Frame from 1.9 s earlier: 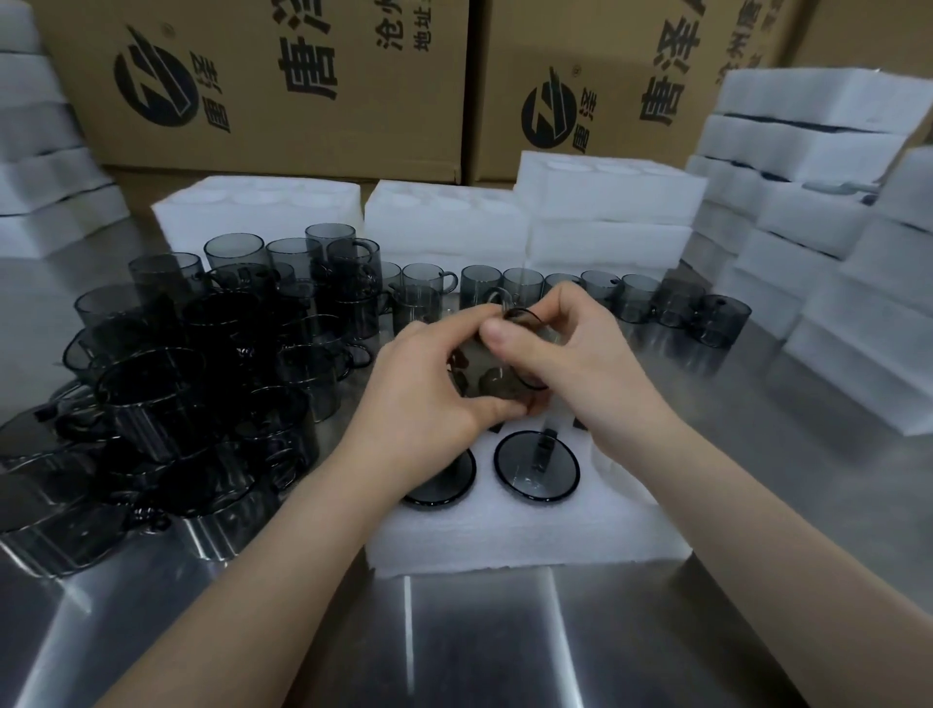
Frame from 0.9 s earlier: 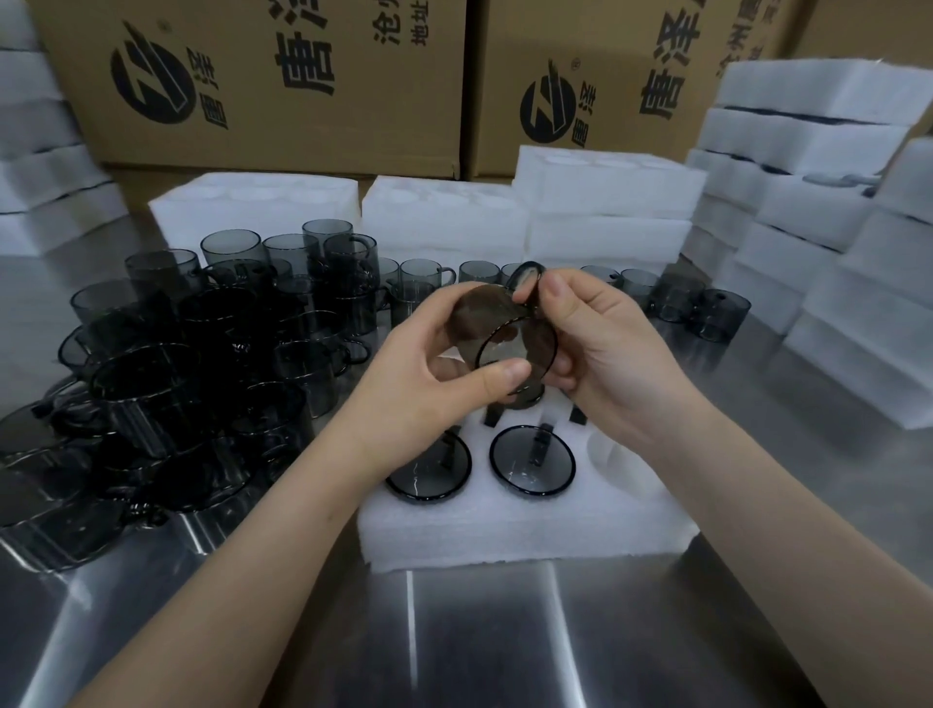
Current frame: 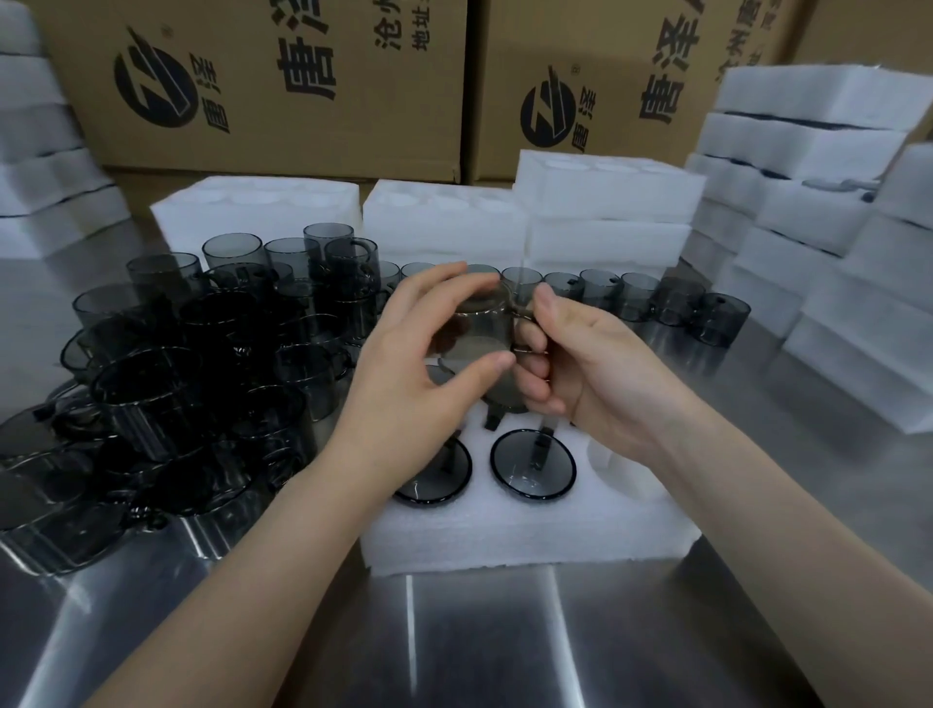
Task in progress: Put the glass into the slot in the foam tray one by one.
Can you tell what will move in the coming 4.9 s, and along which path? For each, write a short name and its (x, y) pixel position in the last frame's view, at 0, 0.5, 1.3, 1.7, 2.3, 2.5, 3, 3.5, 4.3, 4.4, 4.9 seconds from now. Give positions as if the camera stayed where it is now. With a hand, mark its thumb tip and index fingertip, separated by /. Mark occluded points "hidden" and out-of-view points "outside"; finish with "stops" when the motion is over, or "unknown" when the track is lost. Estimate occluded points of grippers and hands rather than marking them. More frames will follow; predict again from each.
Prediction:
smoky glass mug: (478, 330) (472, 317) (498, 343) (498, 338) (488, 335) (489, 335) (495, 349) (494, 350) (500, 343) (503, 346) (532, 355)
left hand: (509, 358)/(500, 274) (498, 366)/(459, 280) (512, 400)/(503, 294) (510, 395)/(495, 292) (514, 379)/(488, 260) (507, 352)/(463, 268) (498, 403)/(497, 280) (527, 396)/(498, 264) (548, 395)/(502, 257) (541, 394)/(509, 254) (554, 409)/(560, 272)
right hand: (534, 286)/(539, 346) (485, 329)/(491, 270) (522, 287)/(531, 321) (498, 347)/(509, 316) (503, 340)/(497, 252) (504, 336)/(501, 300) (464, 367)/(484, 297) (513, 297)/(470, 294) (518, 295)/(478, 289) (523, 287)/(482, 303) (524, 278)/(448, 315)

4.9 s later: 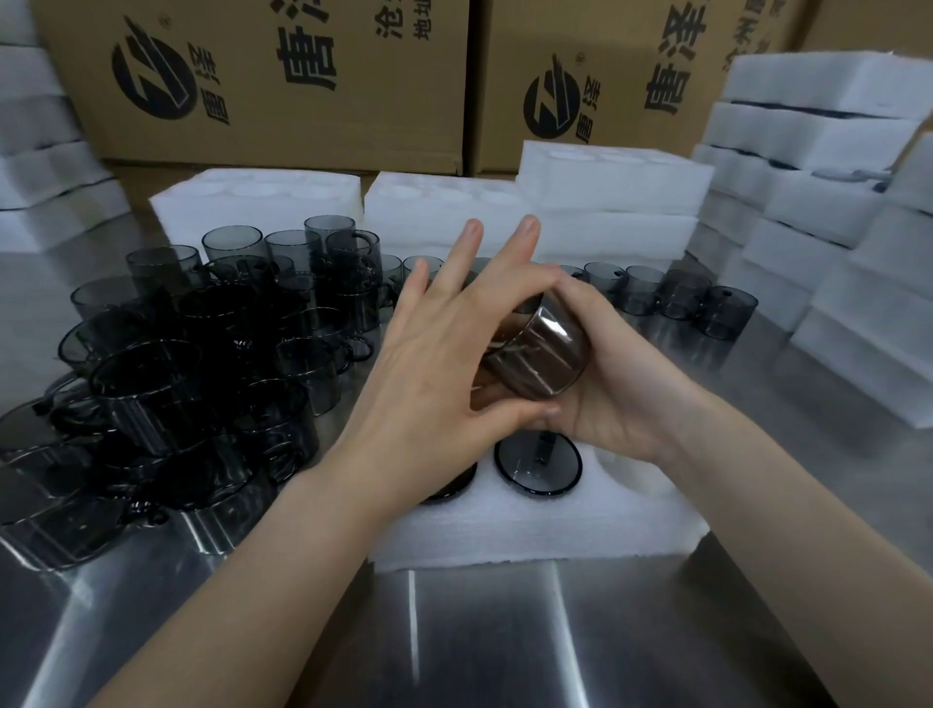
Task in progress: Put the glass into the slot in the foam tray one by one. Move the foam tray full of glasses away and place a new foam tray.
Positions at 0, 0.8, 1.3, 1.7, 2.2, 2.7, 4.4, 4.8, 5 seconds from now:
smoky glass mug: (536, 347) (530, 373) (535, 364) (651, 422) (666, 435) (666, 446) hidden hidden hidden
left hand: (559, 402)/(566, 262) (551, 412)/(555, 268) (558, 414)/(556, 269) (682, 483)/(686, 339) (678, 475)/(703, 393) (683, 462)/(689, 384) unknown
right hand: (529, 269)/(451, 307) (513, 309)/(498, 304) (571, 277)/(533, 290) (632, 275)/(611, 285) (628, 280)/(604, 288) (624, 283)/(600, 292) unknown

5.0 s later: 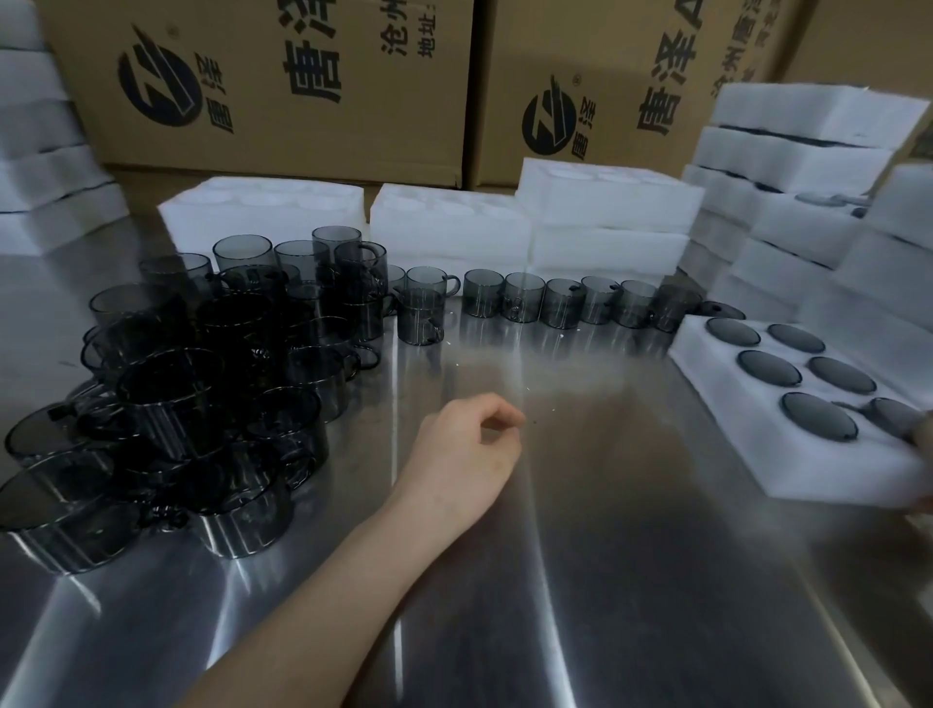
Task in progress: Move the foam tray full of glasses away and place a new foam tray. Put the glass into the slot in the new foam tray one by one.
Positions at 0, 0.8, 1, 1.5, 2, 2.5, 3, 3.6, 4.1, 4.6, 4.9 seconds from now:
white six-slot foam tray: (609, 196) (609, 196) (607, 193) (563, 217) (540, 432) (544, 484) stops
smoky glass mug: (719, 311) (719, 311) (719, 311) (719, 311) (719, 311) (722, 301) (724, 297) (520, 323) (512, 327) (515, 321) (518, 333)

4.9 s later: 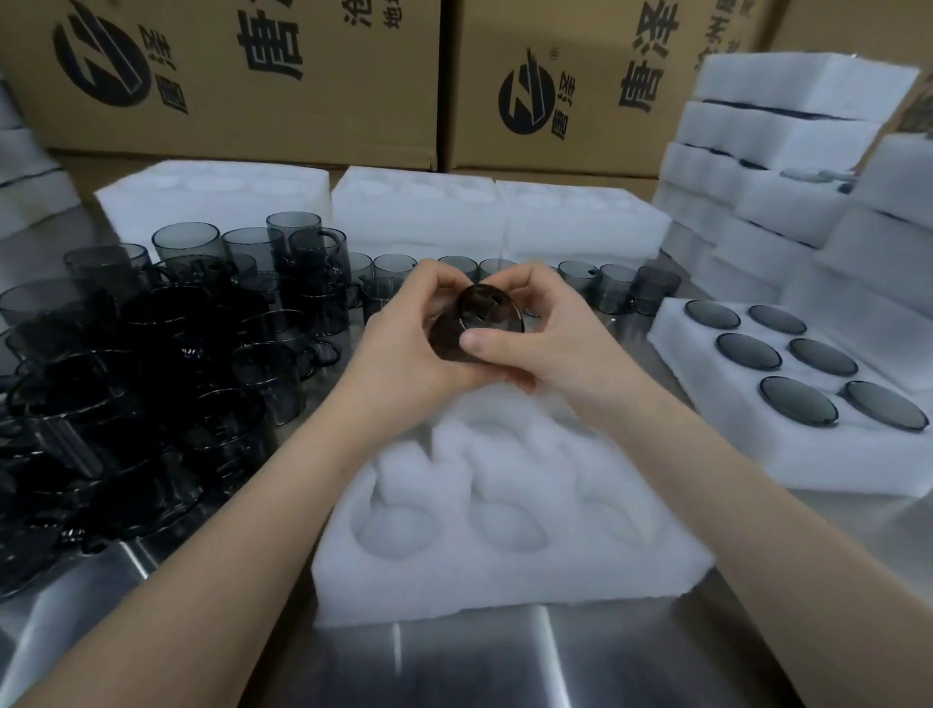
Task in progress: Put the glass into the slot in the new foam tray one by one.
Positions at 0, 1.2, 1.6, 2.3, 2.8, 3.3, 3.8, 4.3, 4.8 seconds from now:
smoky glass mug: (477, 324) (443, 295) (454, 307) (470, 293) (497, 304) (504, 309) (498, 314) (517, 318) (501, 322)
left hand: (516, 373)/(478, 297) (462, 285)/(482, 289) (477, 327)/(474, 280) (457, 288)/(480, 262) (509, 350)/(505, 253) (531, 351)/(511, 272) (532, 363)/(509, 248) (527, 373)/(532, 253) (523, 355)/(495, 234)
right hand: (462, 342)/(483, 300) (501, 279)/(488, 304) (505, 257)/(521, 323) (508, 263)/(470, 260) (481, 290)/(479, 268) (530, 258)/(487, 259) (514, 258)/(463, 286) (508, 254)/(447, 275) (498, 276)/(458, 284)

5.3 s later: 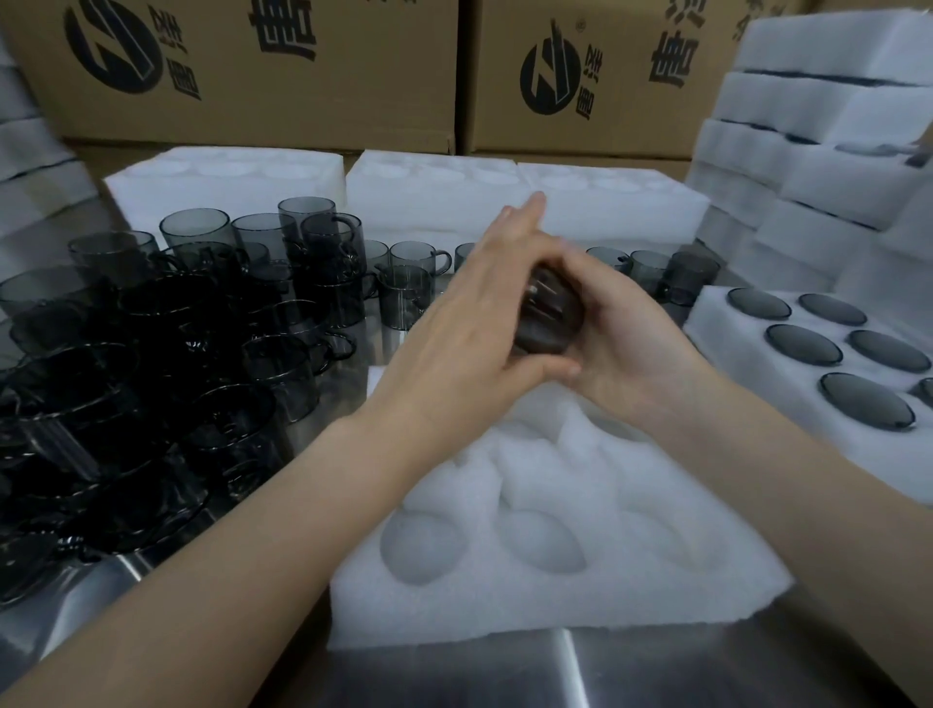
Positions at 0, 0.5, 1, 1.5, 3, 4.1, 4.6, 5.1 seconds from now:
smoky glass mug: (545, 309) (507, 300) (526, 305) (499, 289) (419, 373) (425, 403) stops
left hand: (571, 364)/(565, 253) (560, 353)/(496, 259) (575, 365)/(544, 262) (543, 334)/(505, 265) (410, 410)/(468, 336) (467, 420)/(470, 370) (498, 376)/(485, 353) (549, 378)/(490, 393)
right hand: (539, 247)/(495, 238) (529, 282)/(490, 260) (552, 235)/(522, 283) (515, 301)/(499, 281) (484, 343)/(483, 359) (471, 384)/(459, 383) (565, 284)/(545, 271) (648, 255)/(663, 244)

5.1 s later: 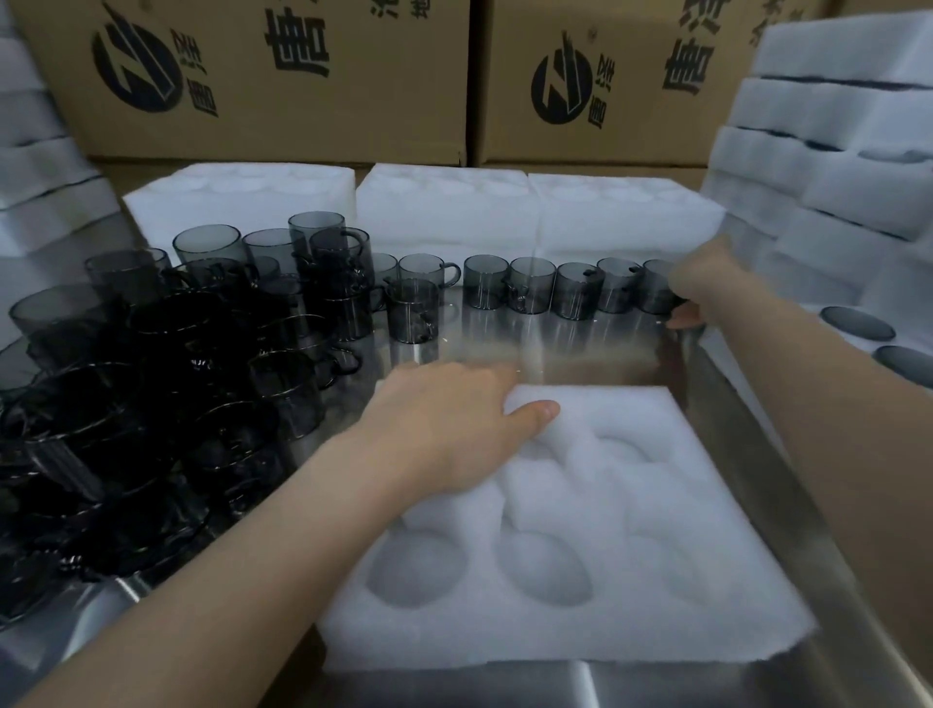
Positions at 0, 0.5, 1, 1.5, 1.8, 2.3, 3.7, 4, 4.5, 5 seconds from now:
smoky glass mug: (697, 289) (698, 288) (719, 229) (483, 299) (481, 318) (506, 334) (458, 298) (456, 294) (467, 311) (473, 297)
left hand: (556, 397)/(495, 412) (545, 394)/(492, 405) (555, 399)/(520, 367) (513, 327)/(481, 271) (518, 367)/(476, 300) (549, 387)/(506, 309) (509, 347)/(455, 253) (512, 310)/(462, 257) (491, 262)/(477, 299) (501, 300)/(472, 234)
right hand: (661, 266)/(677, 255) (689, 279)/(690, 279) (753, 213)/(752, 188) (491, 316)/(485, 264) (486, 340)/(477, 293) (480, 299)/(522, 306) (495, 292)/(505, 340) (517, 288)/(496, 320) (517, 275)/(505, 316) (530, 252)/(515, 310)

